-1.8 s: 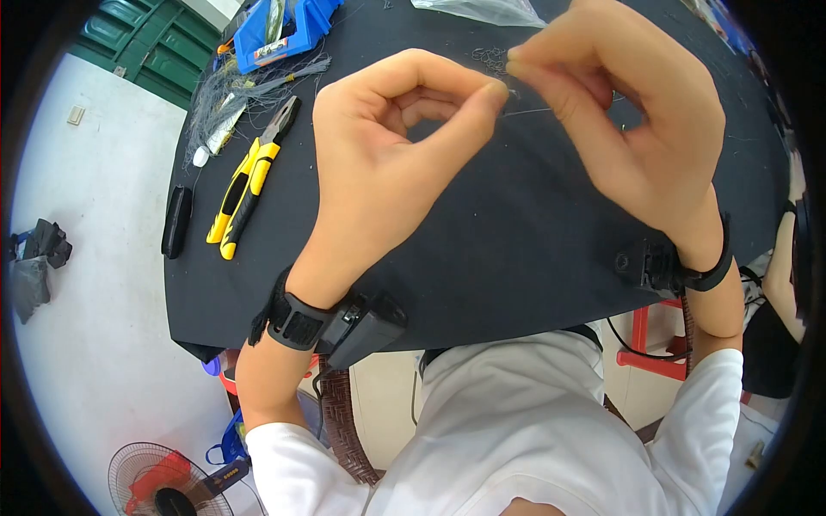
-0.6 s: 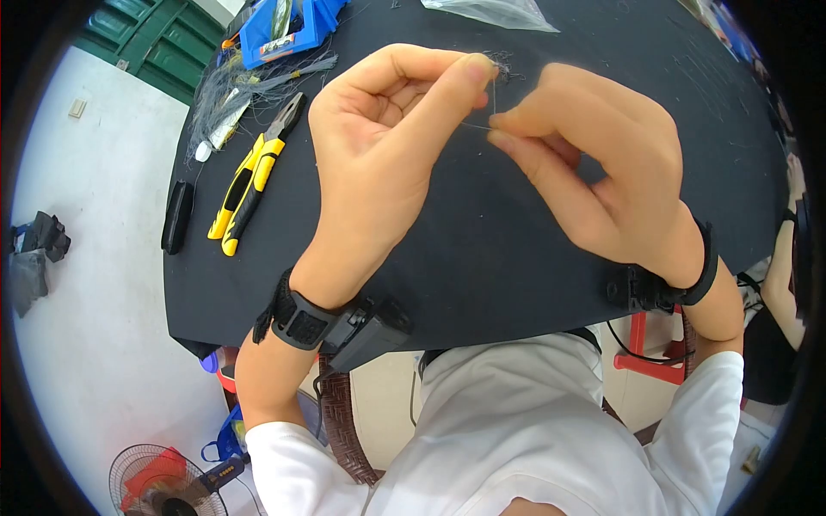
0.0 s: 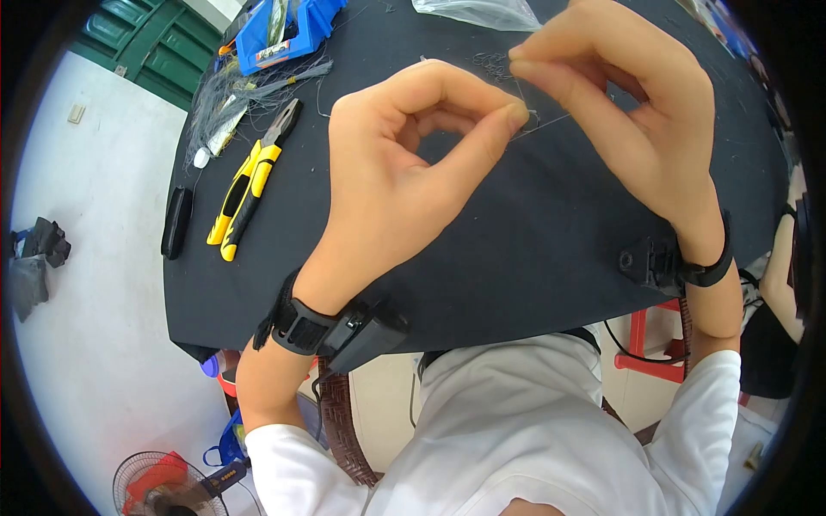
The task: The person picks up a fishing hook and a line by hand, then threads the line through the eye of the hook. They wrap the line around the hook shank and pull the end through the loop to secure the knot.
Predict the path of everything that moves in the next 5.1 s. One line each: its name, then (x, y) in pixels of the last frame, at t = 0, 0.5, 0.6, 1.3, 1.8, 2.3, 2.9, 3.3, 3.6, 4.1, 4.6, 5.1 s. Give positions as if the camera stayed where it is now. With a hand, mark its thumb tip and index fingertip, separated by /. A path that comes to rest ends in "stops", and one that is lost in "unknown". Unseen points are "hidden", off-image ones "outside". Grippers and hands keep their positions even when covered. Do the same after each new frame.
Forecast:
thin fishing line: (536, 124) (494, 133) (485, 130) (463, 120) (457, 134) (464, 124) (487, 144) (495, 79) (505, 81) (500, 82) (495, 54) (534, 40)
small metal fishing hook: (532, 116) (512, 95) (504, 89) (471, 65) (472, 62) (482, 73) (485, 77) (484, 75) (487, 77) (477, 74) (433, 53) (423, 47)
left hand: (503, 120)/(511, 105) (485, 98)/(493, 85) (474, 91)/(482, 78) (448, 70)/(453, 64) (443, 65)/(460, 58) (455, 75)/(468, 70) (462, 70)/(464, 75) (470, 79)/(468, 82) (473, 83)/(474, 80) (460, 76)/(463, 78) (410, 56)/(425, 56) (398, 50)/(414, 50)
right hand: (536, 69)/(548, 61) (513, 120)/(524, 124) (506, 130)/(520, 133) (471, 162)/(483, 168) (466, 181)/(477, 190) (478, 175)/(489, 175) (498, 104)/(481, 89) (530, 91)/(539, 84) (549, 100)/(560, 91) (548, 104)/(558, 96) (577, 71)/(592, 72) (657, 61)/(664, 71)

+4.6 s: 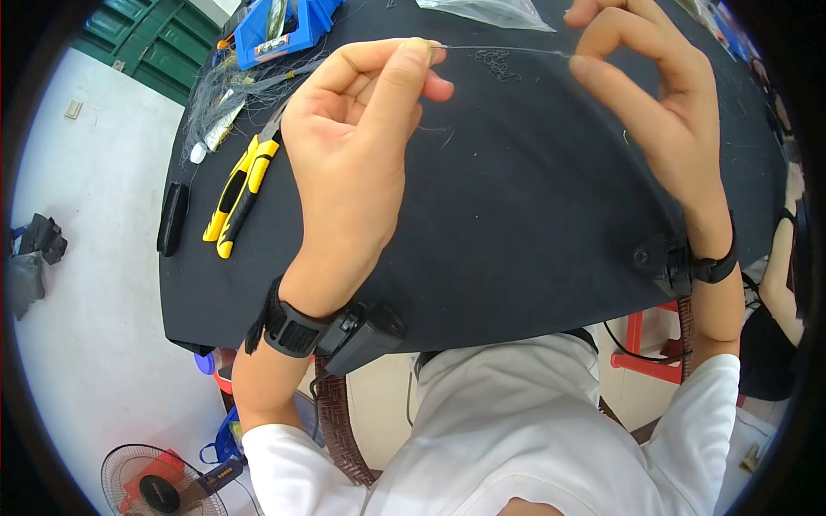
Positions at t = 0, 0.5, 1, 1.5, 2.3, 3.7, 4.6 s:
thin fishing line: (503, 49) (542, 36) (564, 43) (593, 83) (520, 168) (513, 165) (555, 109)
small metal fishing hook: (439, 46) (429, 40) (431, 47) (449, 46) (527, 90) (525, 91) (560, 103)
left hand: (416, 49)/(431, 50) (404, 42)/(419, 43) (406, 48)/(421, 48) (412, 57)/(448, 46) (482, 79)/(511, 78) (478, 76)/(512, 77) (516, 105)/(520, 83)
right hand: (587, 70)/(602, 71) (664, 63)/(671, 73) (695, 80)/(693, 74) (688, 99)/(690, 102) (562, 123)/(553, 85) (547, 116)/(545, 105) (578, 110)/(572, 95)

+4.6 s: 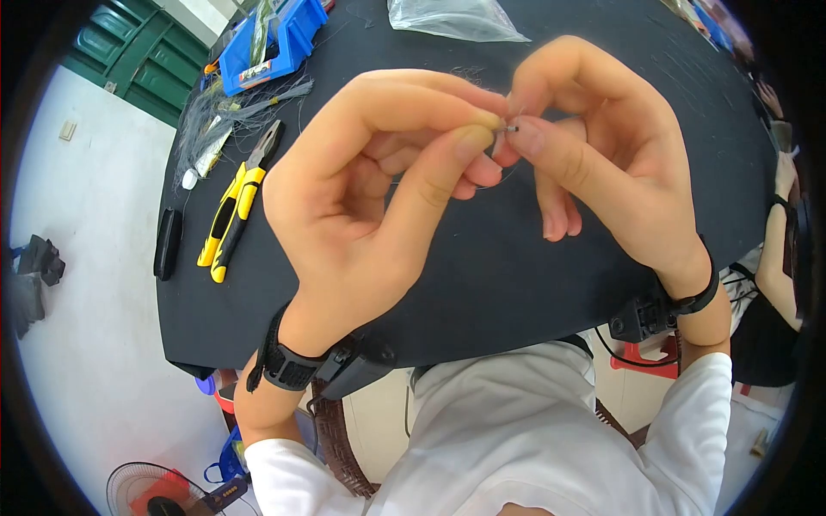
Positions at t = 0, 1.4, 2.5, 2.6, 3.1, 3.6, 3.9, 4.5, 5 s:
thin fishing line: (506, 134) (510, 150) (506, 57) (513, 47) (615, 92) outside outside hidden hidden
small metal fishing hook: (511, 128) (510, 128) (598, 35) (602, 19) hidden hidden hidden hidden hidden
left hand: (464, 136)/(468, 113) (476, 139)/(484, 94) (372, 102)/(390, 100) (389, 104)/(403, 105) (444, 134)/(461, 128) (461, 148)/(469, 140) (462, 148)/(466, 149) (445, 152)/(451, 147) (447, 143)/(453, 142)
right hand: (530, 132)/(526, 117) (531, 135)/(519, 122) (629, 45)/(622, 36) (636, 27)/(625, 21) (636, 0)/(629, 7) outside outside outside (712, 83)/(706, 73)

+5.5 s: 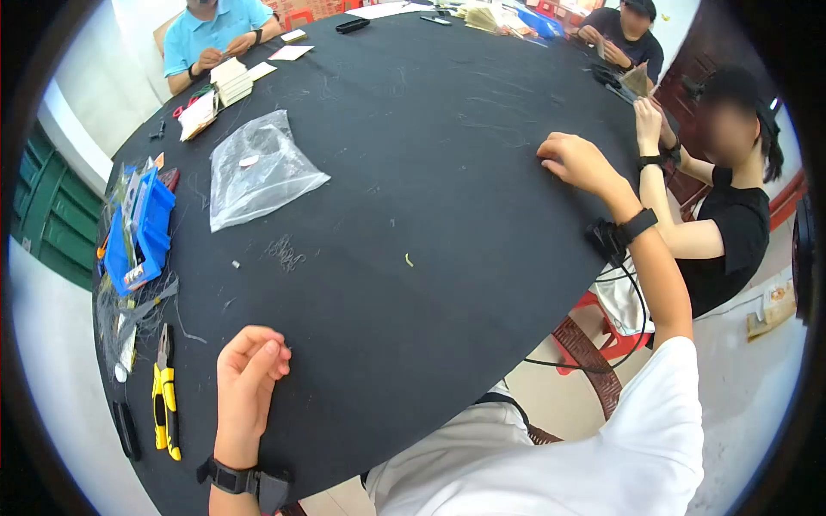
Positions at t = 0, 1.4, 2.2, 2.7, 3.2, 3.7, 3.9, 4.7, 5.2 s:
thin fishing line with tied end: (532, 152) (236, 303) (276, 332) (273, 350) (206, 379) stops
left hand: (272, 343)/(278, 339) (183, 319)/(209, 330) (205, 326)/(228, 333) (241, 345)/(245, 328) (283, 354)/(291, 344) (284, 353)/(290, 343) (285, 354)/(292, 345) (288, 355)/(298, 348) (274, 351)/(288, 343)
right hand: (550, 164)/(546, 155) (330, 268)/(334, 269) (357, 326)/(358, 316) (345, 324)/(346, 317) (305, 334)/(310, 330) (304, 335)/(311, 337) (304, 344)/(309, 342) (305, 272)/(304, 263) (305, 254)/(308, 244)

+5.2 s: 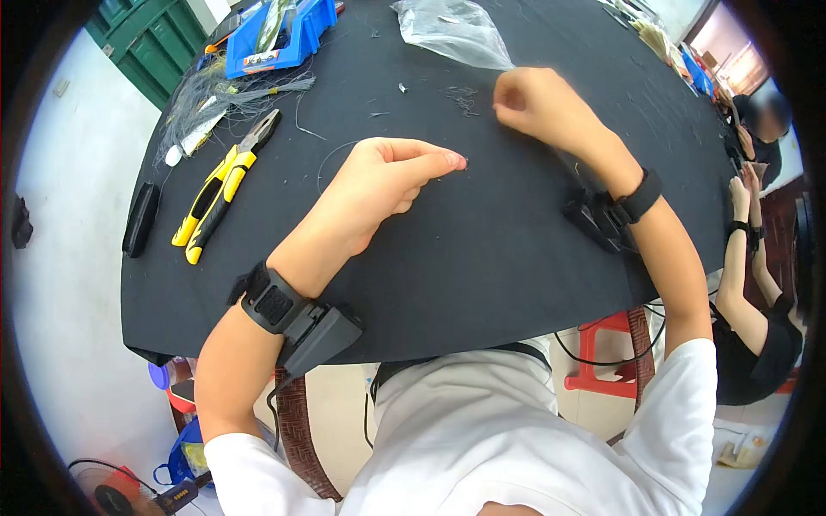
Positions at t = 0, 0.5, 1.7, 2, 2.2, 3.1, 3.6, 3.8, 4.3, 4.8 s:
small metal fishing hook: (496, 107) (463, 143) (470, 157) (471, 154) (469, 152) (473, 147) (471, 150) (474, 153) stops
left hand: (454, 158)/(458, 165) (449, 136)/(460, 138) (460, 151)/(468, 155) (458, 145)/(470, 150) (458, 143)/(472, 151) (458, 146)/(471, 155) (457, 153)/(463, 158) (458, 154)/(465, 159) (456, 160)/(461, 164) (457, 163)/(457, 165)
right hand: (502, 106)/(504, 101) (477, 145)/(470, 157) (485, 152)/(481, 149) (486, 146)/(481, 145) (486, 144)/(478, 144) (484, 142)/(475, 139) (485, 146)/(469, 144) stops

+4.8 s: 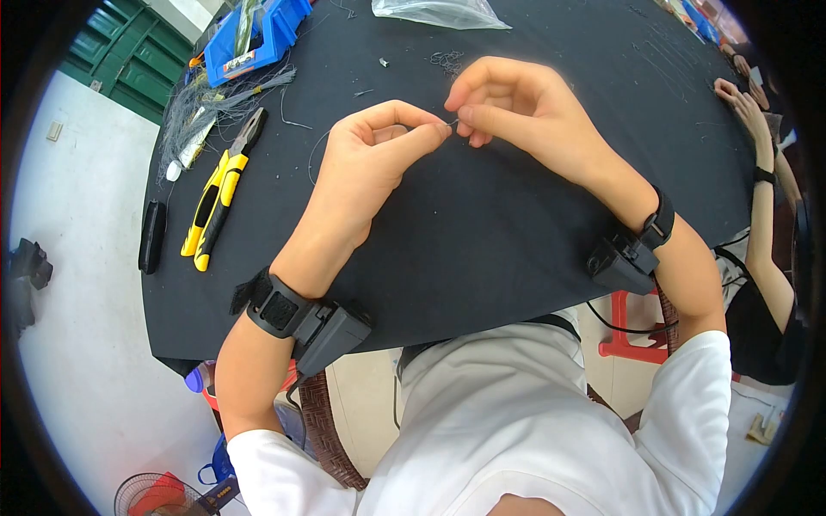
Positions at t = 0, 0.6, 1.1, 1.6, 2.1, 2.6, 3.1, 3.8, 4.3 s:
thin fishing line with tied end: (316, 147) (316, 147) (319, 144) (318, 147) (319, 152) (401, 143) (326, 157) (440, 112) (442, 113)
small metal fishing hook: (454, 123) (452, 129) (459, 118) (461, 111) (483, 109) (473, 129) (484, 120) stops
left hand: (440, 131)/(442, 133) (440, 135)/(442, 137) (435, 120)/(453, 125) (435, 112)/(456, 119) (428, 105)/(458, 121) (405, 79)/(444, 62) (435, 107)/(463, 125) (435, 103)/(458, 113) (435, 103)/(458, 116)

